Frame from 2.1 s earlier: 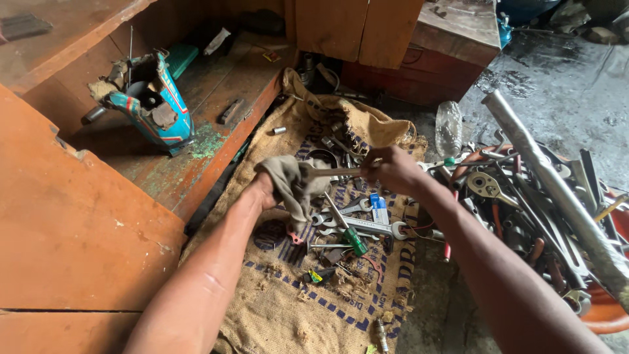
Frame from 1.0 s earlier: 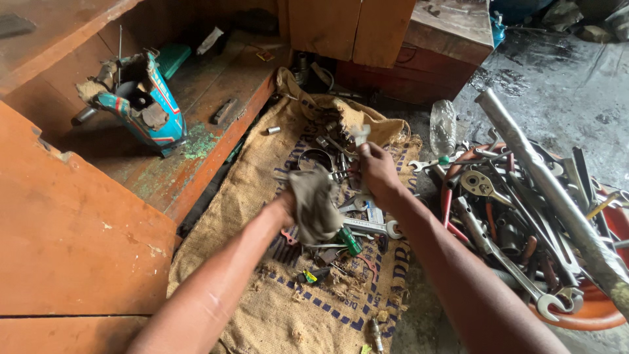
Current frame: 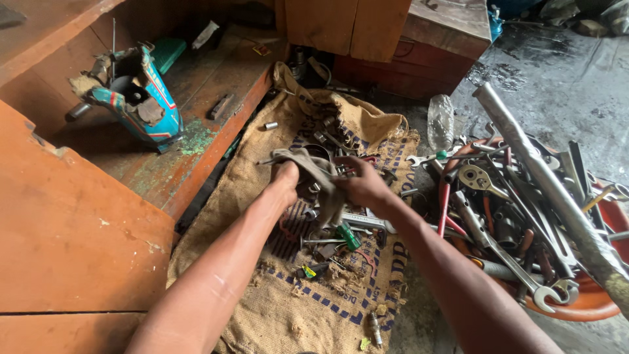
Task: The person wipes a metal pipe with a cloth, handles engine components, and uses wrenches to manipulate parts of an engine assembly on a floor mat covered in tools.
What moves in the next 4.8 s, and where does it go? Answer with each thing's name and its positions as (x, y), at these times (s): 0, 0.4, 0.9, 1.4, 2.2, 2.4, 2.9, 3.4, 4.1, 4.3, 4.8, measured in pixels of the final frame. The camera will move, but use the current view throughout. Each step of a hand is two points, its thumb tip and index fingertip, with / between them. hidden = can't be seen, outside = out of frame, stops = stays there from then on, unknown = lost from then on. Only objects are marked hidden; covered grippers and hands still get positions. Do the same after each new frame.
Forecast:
grey wiping cloth: (316, 180) (316, 180) (318, 203) (325, 182) (295, 136) (300, 148) (279, 178) (293, 172) (301, 177) (307, 170) (314, 178)
slim steel wrench: (310, 169) (323, 174) (339, 173) (368, 163) (436, 195) (410, 196) (418, 177) (416, 177) (408, 160) (455, 154) (456, 181)
left hand: (308, 150)/(313, 155) (304, 157)/(313, 164) (311, 189)/(324, 185) (313, 171)/(322, 162) (256, 111)/(302, 120) (242, 115)/(299, 135) (257, 144)/(305, 149) (281, 140)/(307, 152) (309, 147)/(319, 161) (322, 146)/(323, 158) (339, 167)/(333, 170)
right hand: (333, 181)/(334, 166) (349, 181)/(344, 174) (352, 190)/(350, 190) (397, 176)/(390, 171) (451, 177)/(444, 180) (433, 180)/(429, 186) (398, 196)/(392, 189) (391, 194)/(386, 188) (409, 136)/(414, 122) (460, 126)/(465, 112) (454, 158)/(454, 157)

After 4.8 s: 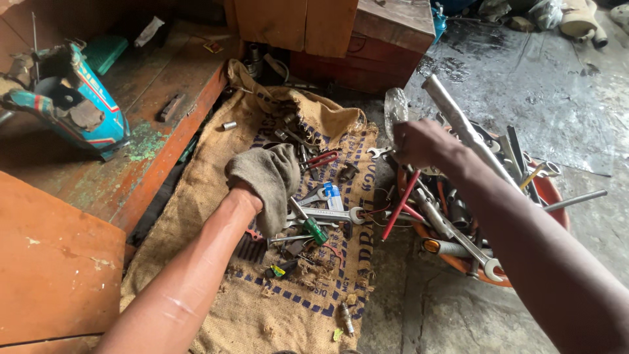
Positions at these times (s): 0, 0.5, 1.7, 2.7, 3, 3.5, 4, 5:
grey wiping cloth: (267, 179) (259, 176) (278, 149) (291, 178) (282, 188) (273, 187) (278, 185) (277, 193)
round notched metal part: (347, 172) (347, 172) (347, 172) (322, 154) (297, 173) (291, 171) hidden hidden
left hand: (292, 165)/(287, 169) (285, 163)/(283, 166) (297, 150)/(294, 151) (293, 152)/(298, 162) (286, 165)/(292, 174) (279, 162)/(286, 179) (291, 159)/(299, 171) (276, 164)/(286, 171)
right hand: (402, 150)/(402, 149) (428, 117)/(428, 117) (358, 161)/(364, 157) (323, 159)/(320, 146) (305, 171)/(300, 164) (290, 182)/(288, 159) (300, 148)/(300, 177) (320, 137)/(318, 164)

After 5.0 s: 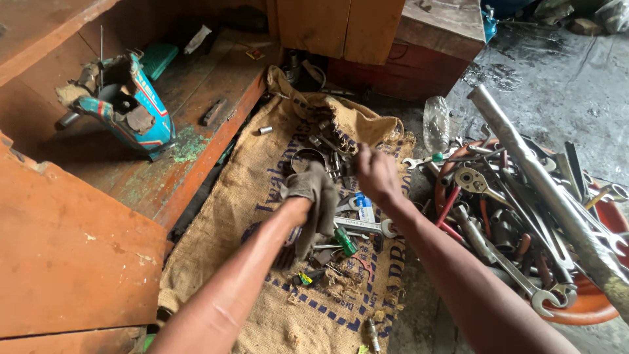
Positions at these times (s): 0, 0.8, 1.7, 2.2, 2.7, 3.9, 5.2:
grey wiping cloth: (314, 200) (327, 224) (322, 180) (326, 185) (322, 200) (337, 178) (345, 189)
round notched metal part: hidden hidden (322, 176) (322, 180) (338, 152) (331, 166) (333, 157)
left hand: (315, 170)/(325, 179) (329, 154)/(340, 178) (320, 165)/(328, 178) (333, 168)/(336, 185) (328, 124)/(331, 144) (333, 159)/(338, 168) (322, 144)/(326, 159)
right hand: (362, 147)/(358, 173) (353, 146)/(344, 169) (331, 182)/(325, 173) (335, 181)/(328, 177) (335, 162)/(327, 158) (341, 163)/(337, 155) (343, 154)/(345, 146)

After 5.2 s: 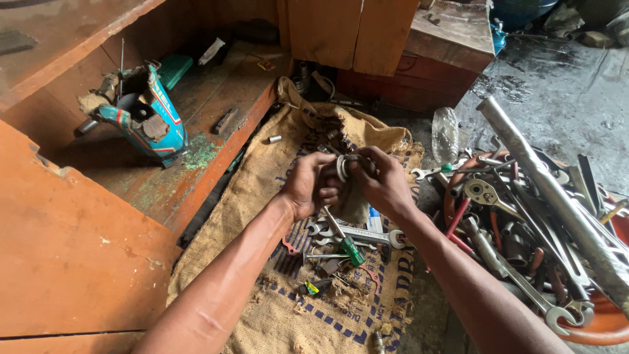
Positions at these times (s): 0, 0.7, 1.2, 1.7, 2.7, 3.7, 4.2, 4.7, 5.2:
grey wiping cloth: (354, 200) (350, 190) (367, 198) (356, 212) (347, 208) (364, 212) (350, 206) (354, 213) (350, 213)
round notched metal part: (342, 168) (341, 175) (345, 173) (342, 180) (336, 183) hidden hidden hidden hidden
left hand: (332, 155)/(336, 170) (341, 156)/(344, 171) (335, 155)/(337, 172) (339, 163)/(346, 180) (339, 161)/(336, 184) (354, 178)/(345, 196) (349, 165)/(335, 190) (341, 170)/(336, 197) (342, 157)/(355, 176)
right hand: (352, 166)/(354, 158) (357, 170)/(347, 167) (370, 163)/(373, 158) (353, 194)/(343, 181) (344, 195)/(336, 193) (365, 179)/(348, 173) (353, 188)/(348, 171) (357, 172)/(355, 167) (359, 176)/(355, 188)

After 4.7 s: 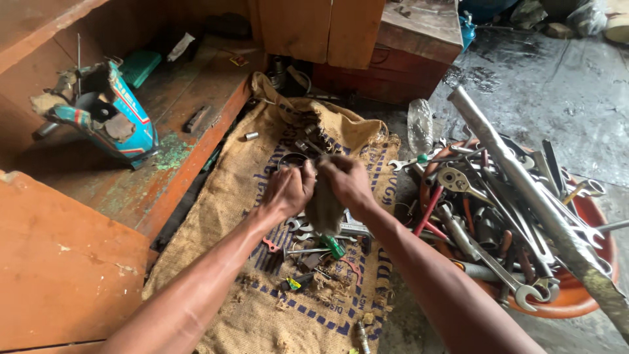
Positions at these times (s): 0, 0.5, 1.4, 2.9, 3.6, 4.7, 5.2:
grey wiping cloth: (324, 205) (321, 205) (286, 173) (278, 199) (259, 176) (317, 199) (269, 209)
large shiny open-end wrench: (352, 228) (352, 228) (352, 228) (327, 167) (346, 154) (340, 151) (359, 149)
left hand: (309, 162)/(306, 190) (310, 150)/(326, 168) (271, 167)/(285, 163) (287, 195)/(293, 197) (262, 187)/(273, 178) (318, 194)/(320, 202) (266, 192)/(284, 202)
right hand: (325, 164)/(323, 159) (326, 167)/(324, 180) (435, 185)/(428, 177) (331, 190)/(334, 178) (332, 170)/(344, 157) (318, 160)/(317, 172) (341, 151)/(345, 158)

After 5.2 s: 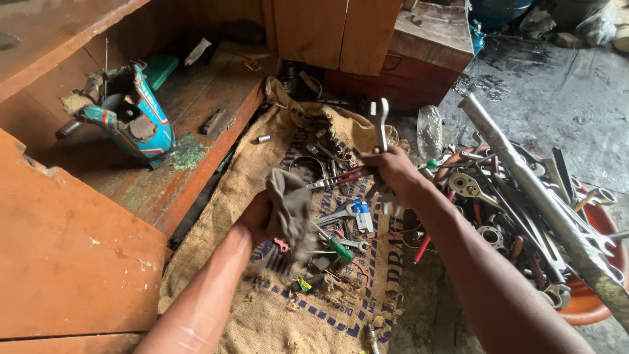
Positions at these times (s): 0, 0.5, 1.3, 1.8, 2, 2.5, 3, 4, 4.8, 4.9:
grey wiping cloth: (291, 209) (333, 193) (313, 183) (316, 179) (310, 172) (302, 179) (276, 184) (304, 160) (305, 171) (303, 166)
large shiny open-end wrench: (383, 152) (350, 148) (329, 168) (334, 164) (334, 169) (323, 174) (357, 166) (322, 180) (312, 181) (315, 175)
left hand: (289, 192)/(305, 203) (322, 175)/(338, 179) (322, 177)/(325, 175) (324, 172)/(335, 176) (328, 172)/(338, 179) (317, 169)/(324, 176) (279, 166)/(288, 174) (283, 144)/(300, 150) (289, 148)/(302, 154) (292, 147)/(303, 150)
right hand: (364, 154)/(368, 161) (331, 170)/(335, 170) (334, 189)/(337, 170) (339, 184)/(340, 175) (342, 186)/(336, 166) (322, 193)/(318, 185) (341, 166)/(336, 175) (334, 202)/(338, 202) (312, 211)/(327, 206) (318, 209)/(328, 203)

